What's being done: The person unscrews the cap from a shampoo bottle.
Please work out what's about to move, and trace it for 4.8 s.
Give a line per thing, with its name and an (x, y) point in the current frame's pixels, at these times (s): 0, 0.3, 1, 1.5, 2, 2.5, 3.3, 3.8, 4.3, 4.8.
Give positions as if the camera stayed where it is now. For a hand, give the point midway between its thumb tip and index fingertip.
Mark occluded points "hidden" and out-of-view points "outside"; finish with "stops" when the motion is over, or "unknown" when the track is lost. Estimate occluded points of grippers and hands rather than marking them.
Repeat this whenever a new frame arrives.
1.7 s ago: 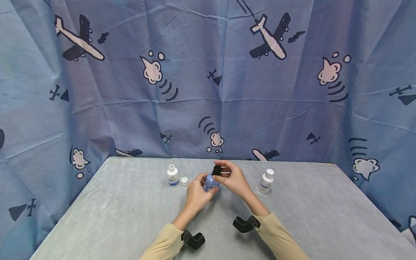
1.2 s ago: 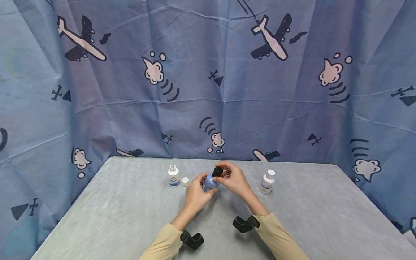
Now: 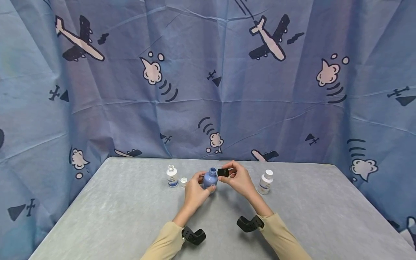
black bottle cap: (223, 173) (224, 174) (227, 177) (225, 183) stops
left hand: (218, 179) (219, 178) (218, 178) (218, 179) (218, 179) (219, 178) (219, 177) (219, 182) (231, 187) (245, 189)
right hand: (227, 173) (229, 174) (231, 177) (230, 183) (231, 185) (231, 185) (231, 184) (232, 184) (247, 183) (266, 184)

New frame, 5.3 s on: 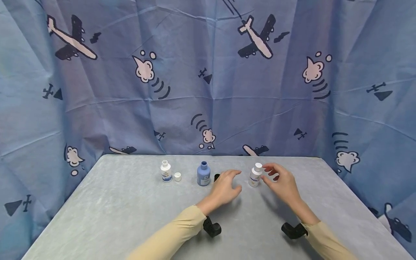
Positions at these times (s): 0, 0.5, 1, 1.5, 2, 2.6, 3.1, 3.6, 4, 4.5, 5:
white bottle with white cap: (255, 175) (255, 175) (255, 175) (256, 173) (255, 173) (253, 174) (249, 173) stops
left hand: (247, 178) (252, 173) (257, 173) (262, 173) (262, 175) (260, 176) (258, 174) (255, 175) stops
right hand: (269, 171) (271, 167) (269, 166) (267, 165) (264, 166) (259, 167) (258, 167) stops

